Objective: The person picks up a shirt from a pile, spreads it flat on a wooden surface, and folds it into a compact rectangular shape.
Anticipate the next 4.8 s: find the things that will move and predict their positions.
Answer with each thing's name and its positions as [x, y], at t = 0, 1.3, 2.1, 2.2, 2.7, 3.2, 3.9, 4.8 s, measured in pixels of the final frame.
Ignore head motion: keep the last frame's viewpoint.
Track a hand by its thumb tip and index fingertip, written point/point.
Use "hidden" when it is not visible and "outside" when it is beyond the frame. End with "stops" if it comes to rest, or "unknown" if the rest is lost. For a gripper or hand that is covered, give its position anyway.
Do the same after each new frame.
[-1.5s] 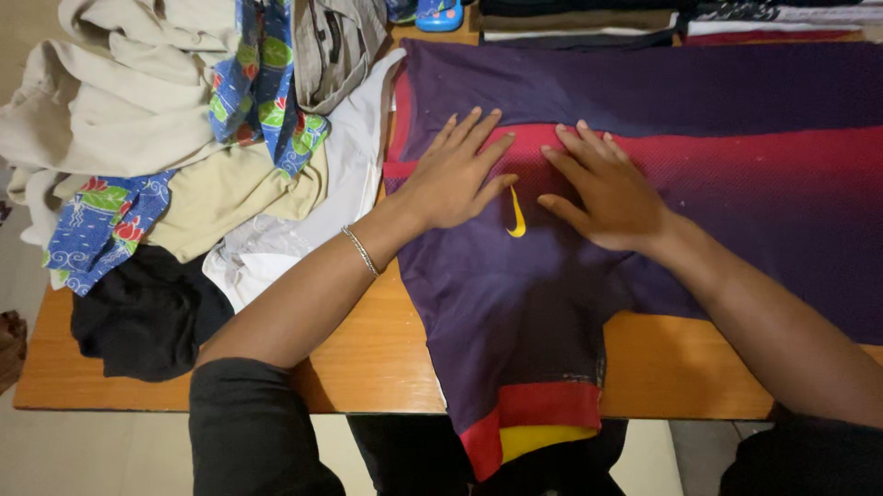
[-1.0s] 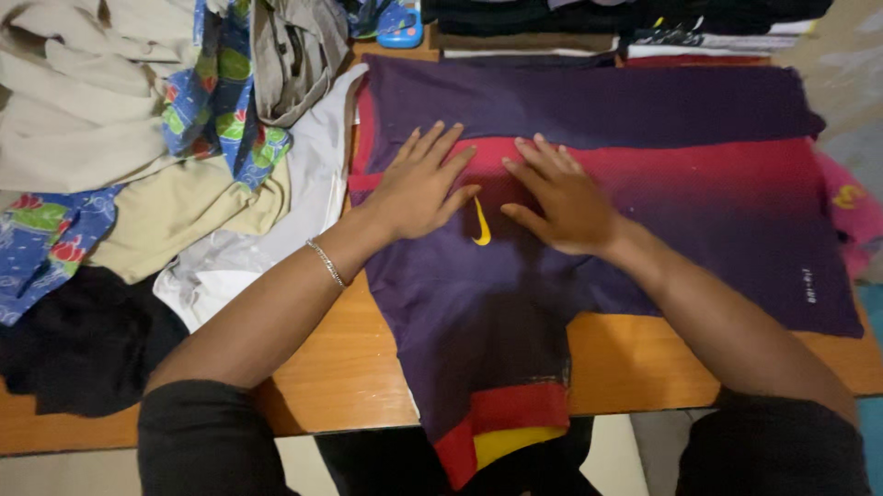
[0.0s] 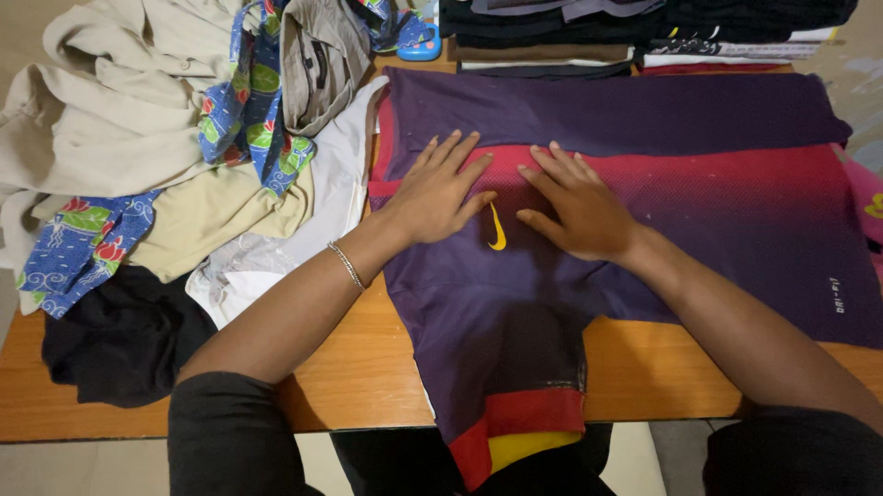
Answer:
purple and red football jersey: [607, 218] [596, 225] [607, 194] [606, 194] [611, 194] [612, 194] [614, 190] [600, 198]
left hand: [490, 199]/[487, 154] [418, 434]/[430, 410] [429, 257]/[414, 194] [419, 264]/[407, 203] [440, 227]/[423, 194] [446, 168]/[451, 159] [489, 269]/[476, 195] [448, 193]/[424, 178]
right hand: [522, 219]/[523, 166] [582, 439]/[503, 371] [574, 212]/[590, 166] [573, 244]/[593, 191] [580, 205]/[590, 197] [584, 185]/[590, 166] [473, 244]/[478, 179] [469, 146]/[460, 118]

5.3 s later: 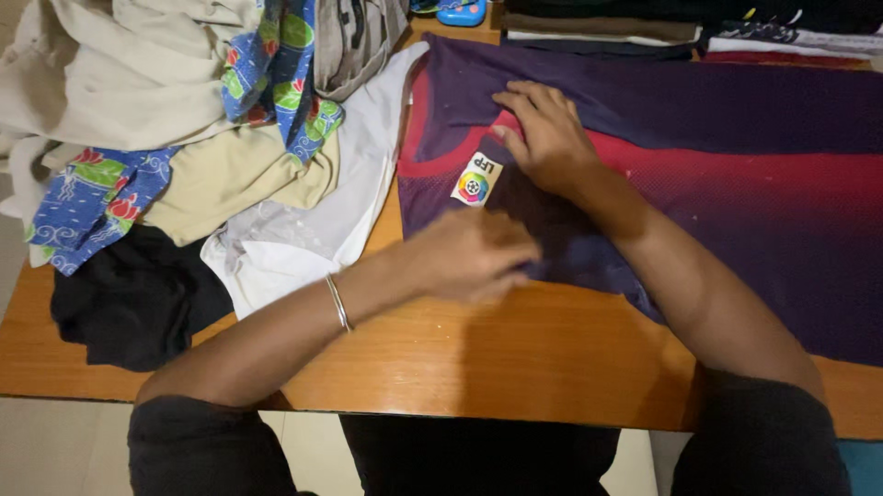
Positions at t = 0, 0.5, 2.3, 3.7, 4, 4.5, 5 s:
purple and red football jersey: [642, 186] [660, 178] [696, 145] [662, 164] [660, 169] [680, 159] [674, 165]
left hand: [508, 271]/[517, 248] [525, 286]/[532, 270] [520, 105]/[513, 94] [476, 293]/[471, 215] [437, 255]/[418, 251] [553, 223]/[546, 134] [558, 225]/[538, 124]
right hand: [498, 133]/[500, 97] [502, 130]/[503, 96] outside [710, 171]/[747, 130] [697, 157]/[751, 122] [546, 193]/[554, 129] [634, 162]/[639, 112]

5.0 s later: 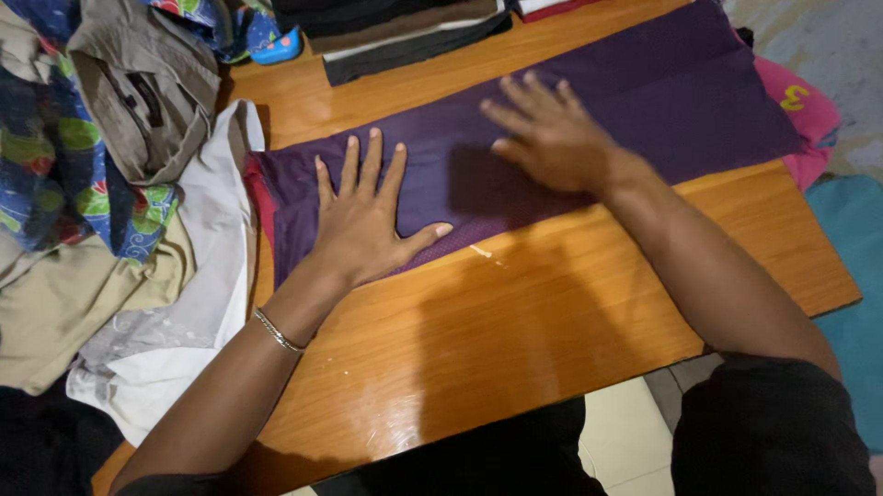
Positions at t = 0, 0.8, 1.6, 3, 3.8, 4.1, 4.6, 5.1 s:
purple and red football jersey: [531, 145] [532, 147] [526, 155] [528, 155] [508, 167] [493, 174] stops
left hand: [447, 235]/[395, 145] [444, 234]/[393, 149] [425, 222]/[388, 152] [417, 213]/[386, 152] [266, 171]/[261, 180] [252, 142]/[235, 138] [295, 179]/[251, 146] [293, 228]/[258, 141]
right hand: [498, 152]/[487, 105] [641, 58]/[653, 28] [681, 63]/[716, 14] [467, 190]/[455, 140] [469, 196]/[456, 148] stops

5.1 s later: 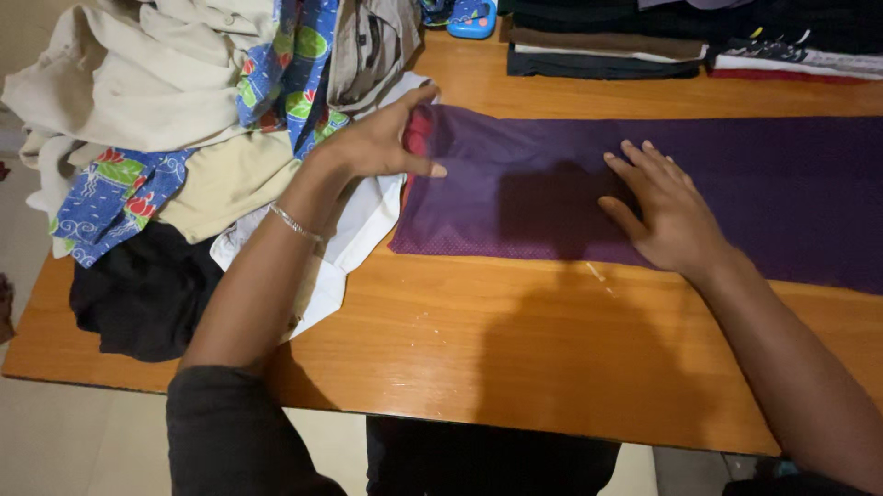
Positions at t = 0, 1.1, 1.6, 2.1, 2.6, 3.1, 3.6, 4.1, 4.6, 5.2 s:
purple and red football jersey: [642, 193] [649, 189] [654, 190] [643, 190] [658, 187] [665, 179] [714, 183] [717, 173] [722, 182] [726, 185]
left hand: [436, 179]/[431, 93] [447, 170]/[456, 135] [446, 167]/[431, 169] [446, 160]/[436, 164] [443, 146]/[439, 140] [448, 112]/[448, 77] [606, 87]/[618, 78] [524, 238]/[530, 225] [526, 85]/[531, 100] [542, 107]/[520, 112]
right hand: [601, 204]/[611, 157] [532, 199]/[539, 128] [534, 192]/[535, 138] [532, 196]/[535, 140] [533, 177]/[536, 133] [509, 169]/[521, 119] [617, 47]/[554, 74] [580, 101]/[604, 65] [534, 260]/[522, 233] [584, 251]/[574, 225]

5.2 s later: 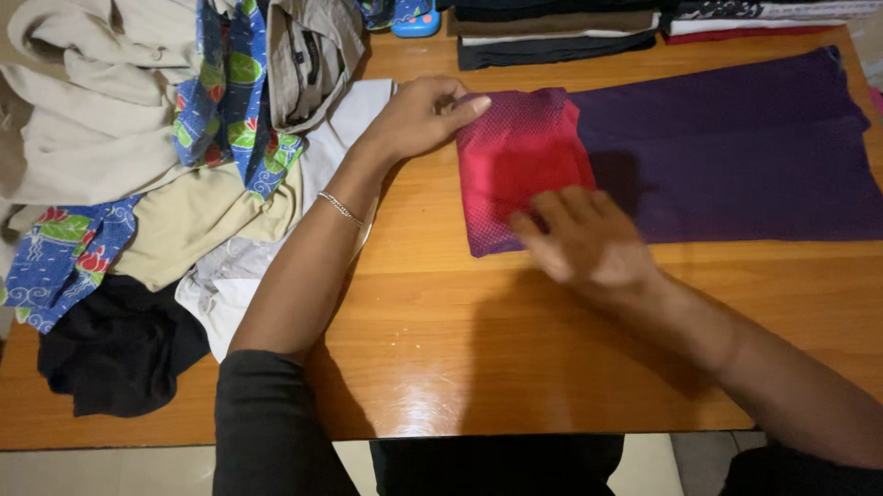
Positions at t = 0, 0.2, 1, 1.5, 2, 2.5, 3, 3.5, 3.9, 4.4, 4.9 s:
purple and red football jersey: [665, 161] [665, 162] [654, 164] [654, 161] [653, 160] [659, 160] [648, 157] [646, 158] [642, 149] stops
left hand: [483, 106]/[464, 113] [484, 106]/[456, 112] [516, 177]/[519, 125] [501, 143]/[504, 97] [479, 102]/[452, 71] [487, 136]/[470, 124] [484, 113]/[447, 67] [501, 140]/[494, 107] [518, 163]/[500, 97] [452, 98]/[473, 73] [518, 151]/[527, 101]
right hand: [540, 243]/[526, 218] [555, 235]/[553, 228] [521, 220]/[507, 199] [516, 224]/[507, 180] [504, 248]/[499, 230] [496, 252]/[493, 187] [540, 233]/[515, 205] [513, 237]/[496, 216] [510, 237]/[498, 210] [517, 216]/[519, 185] [544, 184]/[545, 172]

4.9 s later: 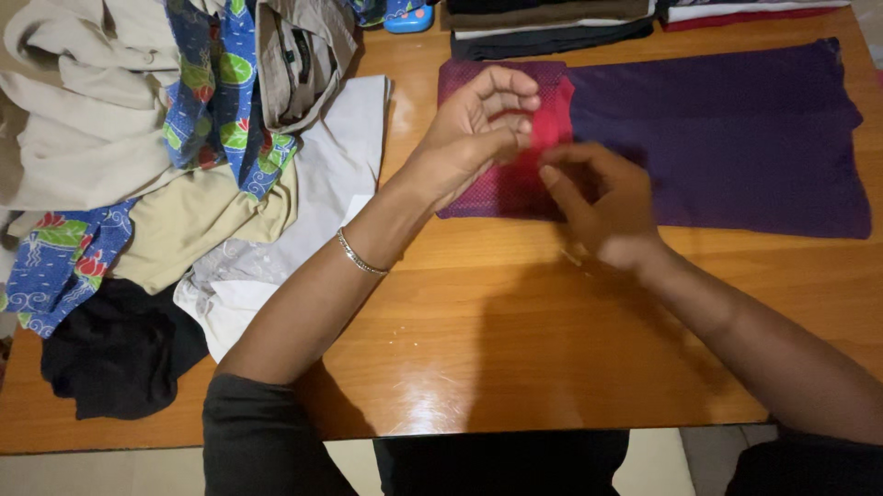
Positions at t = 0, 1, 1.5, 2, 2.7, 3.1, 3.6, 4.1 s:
purple and red football jersey: [651, 141] [651, 141] [651, 141] [648, 137] [627, 141] [569, 140] [618, 138] [615, 136]
left hand: [520, 143]/[529, 91] [558, 154]/[541, 145] [499, 83]/[499, 65] [481, 109]/[444, 84] [462, 145]/[468, 115] [412, 151]/[411, 83] [562, 141]/[567, 119] [517, 238]/[541, 220]
right hand: [548, 176]/[549, 164] [574, 150]/[562, 147] [575, 138]/[575, 123] [546, 176]/[555, 121] [550, 157]/[546, 115] [477, 169]/[477, 123] [549, 76]/[553, 56] [570, 76]/[598, 38]

